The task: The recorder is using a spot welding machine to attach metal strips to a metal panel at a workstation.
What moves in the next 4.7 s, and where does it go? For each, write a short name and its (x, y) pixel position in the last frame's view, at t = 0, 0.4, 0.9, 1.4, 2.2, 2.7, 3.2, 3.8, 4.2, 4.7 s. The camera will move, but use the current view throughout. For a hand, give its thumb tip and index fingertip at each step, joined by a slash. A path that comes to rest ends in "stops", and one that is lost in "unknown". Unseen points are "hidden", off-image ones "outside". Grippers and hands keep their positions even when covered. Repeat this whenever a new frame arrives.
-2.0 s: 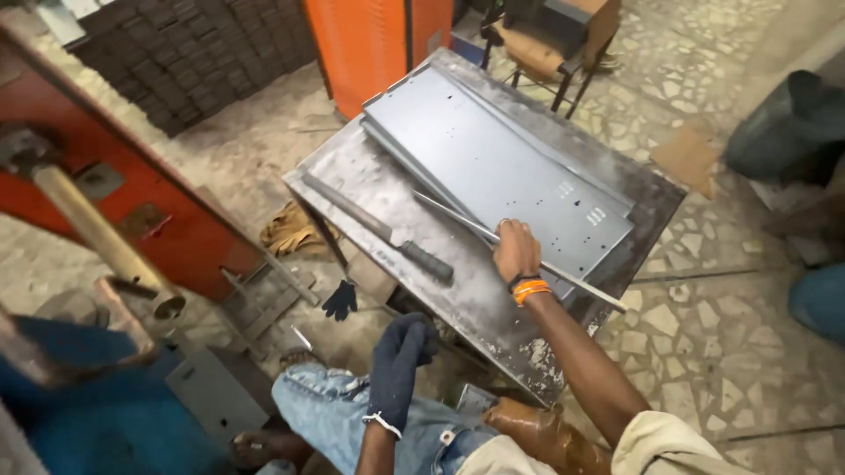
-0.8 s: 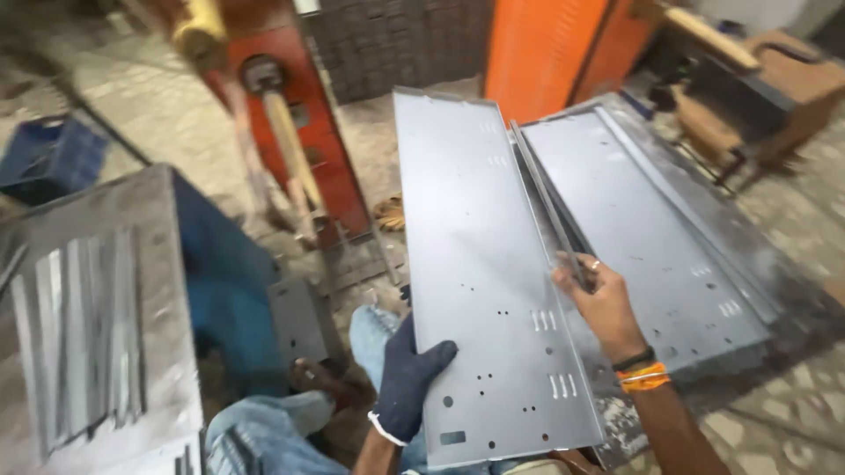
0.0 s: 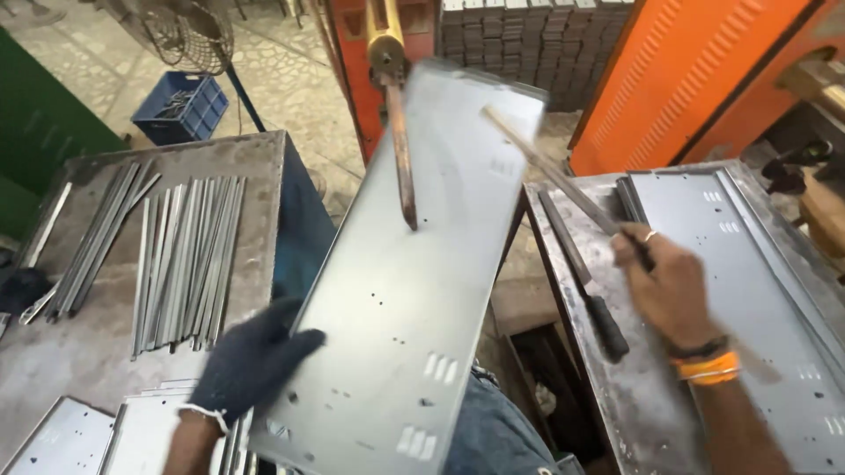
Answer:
grey sheet metal panel with vents: (403, 277) (423, 236) (409, 269) (432, 245) (424, 249) (414, 259) (417, 263) (426, 256) (418, 267) (426, 258)
long square metal bar: (623, 240) (462, 187) (394, 183) (459, 169) (446, 175) (414, 173) stops
thin metal strip: hidden hidden hidden hidden hidden (192, 323) (211, 309) (240, 296) (276, 253) (392, 187)
left hand: (318, 337)/(297, 302) (273, 303)/(244, 258) (242, 249)/(244, 232) (193, 295)/(192, 293) (208, 313)/(212, 317) (171, 390)/(183, 375) (14, 400)/(29, 377) (238, 304)/(231, 291) (268, 259)/(271, 259) (375, 196)/(371, 196)
right hand: (613, 240)/(613, 230) (464, 193)/(451, 186) (413, 186)/(422, 176) (461, 179)/(478, 185) (458, 182)/(470, 182) (433, 172)/(441, 165) (425, 167)/(430, 165) (422, 167)/(433, 164) (422, 169)/(432, 165) (424, 175)/(429, 170)

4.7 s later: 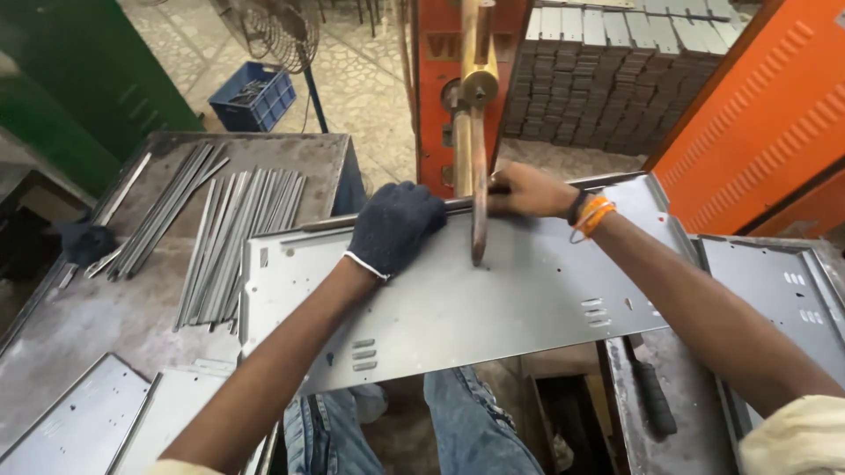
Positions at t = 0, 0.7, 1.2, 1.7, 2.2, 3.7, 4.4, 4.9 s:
grey sheet metal panel with vents: (469, 284) (464, 282) (458, 285) (462, 285) (461, 284) (476, 309) (498, 326) (560, 325)
long square metal bar: (473, 201) (466, 202) (462, 206) (459, 204) (453, 205) (485, 219) (510, 237) (565, 239)
thin metal strip: (456, 211) (452, 215) (457, 215) (455, 212) (449, 213) (484, 226) (509, 243) (564, 245)
left hand: (437, 218)/(432, 216) (301, 226)/(299, 214) (335, 227)/(295, 224) (295, 224)/(294, 214) (273, 202)/(283, 181) (308, 248)/(317, 228) (337, 254)/(345, 241) (403, 249)/(404, 245)
right hand: (484, 203)/(488, 198) (490, 210)/(487, 202) (492, 212)/(488, 208) (494, 208)/(497, 211) (470, 215)/(469, 202) (514, 222)/(528, 222) (542, 243)/(553, 242) (583, 254)/(613, 251)

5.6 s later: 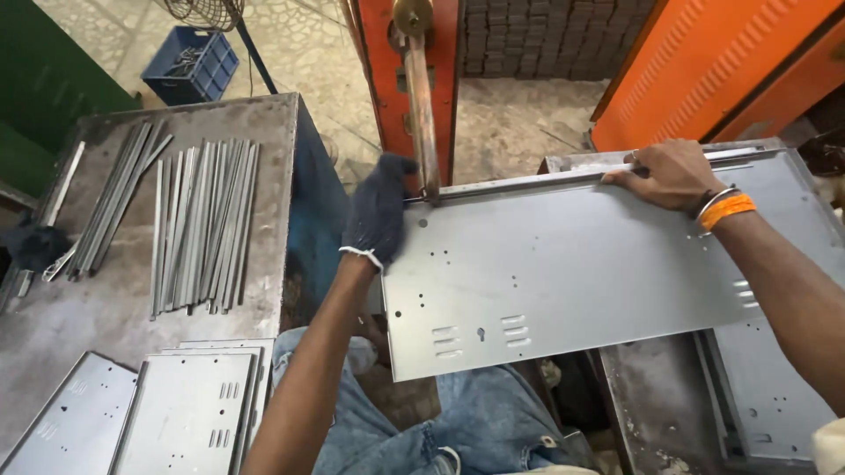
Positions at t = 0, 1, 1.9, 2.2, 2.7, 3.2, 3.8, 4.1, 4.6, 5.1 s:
grey sheet metal panel with vents: (601, 257) (384, 311) (349, 298) (252, 324) (238, 341) (302, 329) (311, 334) (331, 375) (348, 388) (354, 390)
long square metal bar: (588, 175) (388, 205) (350, 205) (266, 220) (254, 234) (310, 228) (315, 232) (357, 289) (382, 295) (428, 284)
thin metal strip: (585, 183) (391, 212) (353, 212) (269, 228) (257, 242) (314, 234) (318, 239) hidden hidden hidden
left hand: (389, 160)/(413, 170) (225, 249)/(206, 237) (396, 205)/(368, 211) (325, 222)/(292, 226) (300, 244)/(275, 247) (348, 230)/(318, 238) (358, 243)/(322, 248) (375, 297)/(340, 302) (382, 316)/(359, 303) (379, 319)/(358, 305)
right hand: (607, 181)/(641, 174) (495, 191)/(511, 186) (466, 191)/(481, 191) (457, 195)/(455, 179) (460, 196)/(451, 201) (488, 184)/(483, 184) (498, 187)/(491, 186) (488, 251)/(476, 227) (447, 287)/(437, 264) (385, 304)/(389, 286)

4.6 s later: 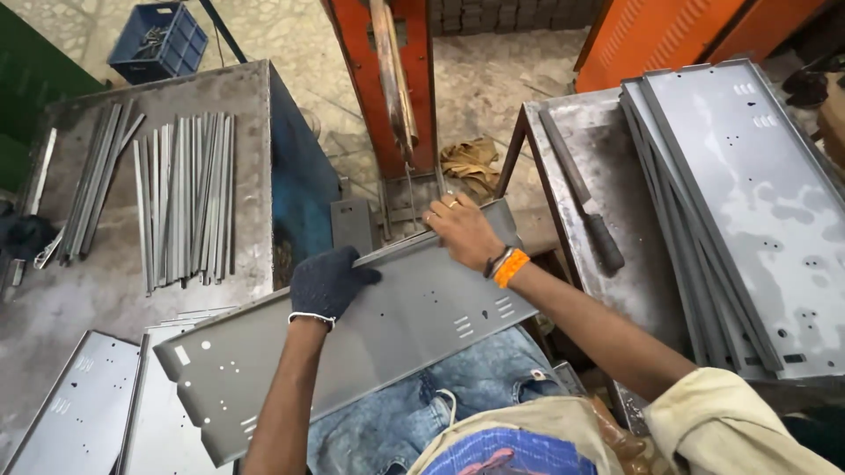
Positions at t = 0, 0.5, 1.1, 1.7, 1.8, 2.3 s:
grey sheet metal panel with vents: (350, 336) (356, 338) (335, 332) (146, 451) (149, 470) outside
long square metal bar: (376, 255) (421, 241) (436, 230) (424, 266) (397, 267) (365, 322)
left hand: (378, 275)/(354, 265) (376, 278)/(353, 267) (321, 281)/(303, 273) outside outside (324, 324)/(335, 315)
right hand: (440, 243)/(428, 221) (379, 263)/(382, 246) (469, 224)/(475, 214) (454, 272)/(461, 266) (432, 275)/(440, 269) (388, 327)/(395, 321)

